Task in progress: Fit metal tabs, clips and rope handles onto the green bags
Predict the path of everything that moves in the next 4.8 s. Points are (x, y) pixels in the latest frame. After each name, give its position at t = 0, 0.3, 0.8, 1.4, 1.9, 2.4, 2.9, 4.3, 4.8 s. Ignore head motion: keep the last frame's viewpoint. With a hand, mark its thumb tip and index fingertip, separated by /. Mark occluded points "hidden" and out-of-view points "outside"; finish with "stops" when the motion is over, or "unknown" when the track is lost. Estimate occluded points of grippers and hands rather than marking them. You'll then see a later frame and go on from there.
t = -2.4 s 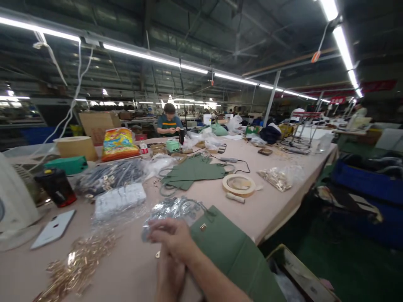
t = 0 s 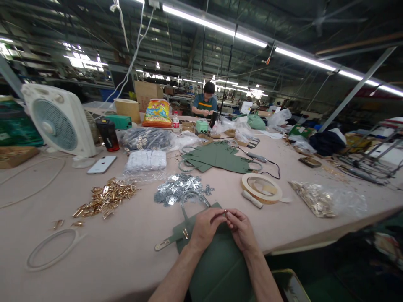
green bag panel with handle and beige backing: (217, 262) (217, 262) (212, 272) (207, 270) (207, 267) (201, 269) (200, 268) hidden outside
left hand: (225, 217)/(227, 213) (215, 205)/(218, 198) (219, 210)/(220, 209) (215, 199)/(217, 199) (220, 220)/(207, 209) (220, 220)/(208, 208) (216, 219)/(208, 210) (236, 213)/(243, 224) (191, 218)/(201, 217)
right hand: (228, 214)/(226, 211) (232, 209)/(232, 206) (230, 209)/(229, 208) (222, 209)/(221, 208) (221, 210)/(220, 210) (221, 211)/(220, 209) (218, 213)/(218, 213) unknown

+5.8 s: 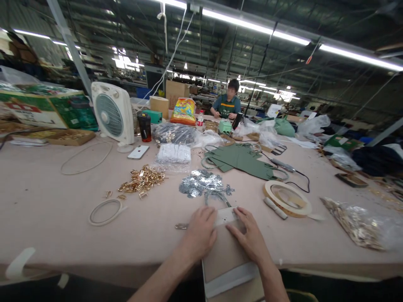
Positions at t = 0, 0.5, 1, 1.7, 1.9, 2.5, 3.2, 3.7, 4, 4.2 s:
green bag panel with handle and beige backing: (230, 256) (230, 246) (229, 240) (227, 246) (231, 253) (236, 250) (236, 248) stops
small silver metal tab: hidden hidden hidden (220, 195) (224, 191) (254, 206) (248, 207) hidden hidden hidden
left hand: (215, 230)/(219, 212) (229, 226)/(226, 208) (228, 226)/(226, 209) (228, 226)/(225, 209) (227, 223)/(225, 208) (247, 223)/(242, 213) (244, 221)/(240, 208) stops
right hand: (231, 224)/(233, 209) (231, 223)/(234, 209) (235, 196)/(233, 194) (221, 200)/(217, 197) (221, 195)/(222, 194) (257, 203)/(253, 200) (249, 204)/(246, 205) (246, 205)/(242, 205) (244, 212)/(240, 210) (244, 210)/(241, 208)

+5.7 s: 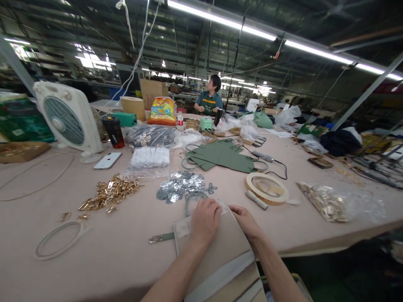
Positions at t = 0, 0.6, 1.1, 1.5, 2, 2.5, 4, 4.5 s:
green bag panel with handle and beige backing: (219, 252) (219, 253) (219, 254) (219, 257) (221, 255) (216, 258) stops
small silver metal tab: hidden (227, 210) (225, 211) (235, 212) hidden hidden hidden hidden
right hand: (226, 212)/(221, 210) (230, 210)/(227, 210) (226, 209)/(223, 209) (233, 207)/(232, 206) (226, 211)/(222, 220) (226, 213)/(221, 210) (223, 223)/(219, 215) (223, 224)/(224, 222)

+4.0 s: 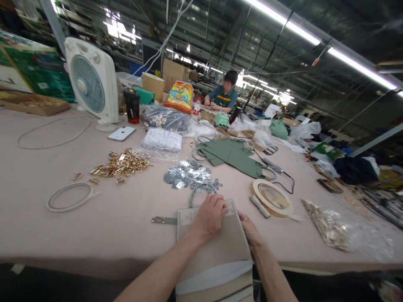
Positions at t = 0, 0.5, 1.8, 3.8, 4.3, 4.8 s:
green bag panel with handle and beige backing: (214, 252) (213, 253) (212, 254) outside outside outside
left hand: (226, 208)/(227, 210) (226, 208)/(227, 209) (238, 234)/(234, 202) outside/(239, 259) outside/(246, 245) outside/(241, 240)
right hand: (229, 221)/(224, 212) (227, 222)/(227, 220) (228, 222)/(224, 216) outside outside/(265, 296) outside/(266, 295)

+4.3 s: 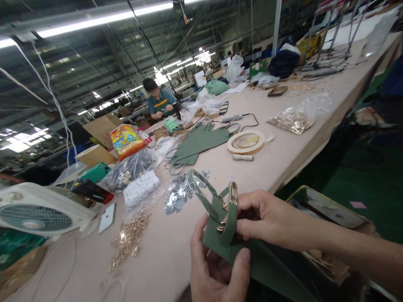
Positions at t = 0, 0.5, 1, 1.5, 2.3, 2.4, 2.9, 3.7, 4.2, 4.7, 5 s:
green bag panel with handle and beige backing: (252, 258) (253, 253) (245, 255) (247, 256) (238, 242) (236, 239) (230, 229) (230, 228) (236, 231) (234, 233) (233, 234)
left hand: (241, 245)/(208, 216) (241, 245)/(207, 215) (226, 247)/(219, 221) (227, 246)/(218, 222) (236, 227)/(226, 209) (234, 220)/(227, 205) (226, 200)/(220, 192) (228, 198)/(226, 197) (226, 197)/(226, 198) (233, 201)/(224, 196) (231, 199)/(223, 195)
right hand: (232, 233)/(224, 238) (228, 234)/(225, 237) (240, 236)/(225, 242) (238, 235)/(225, 237) (253, 220)/(237, 200) (247, 210)/(233, 194) (230, 199)/(224, 186) (232, 182)/(231, 177) (231, 181)/(229, 178) (224, 180)/(226, 179) (222, 195)/(224, 196)

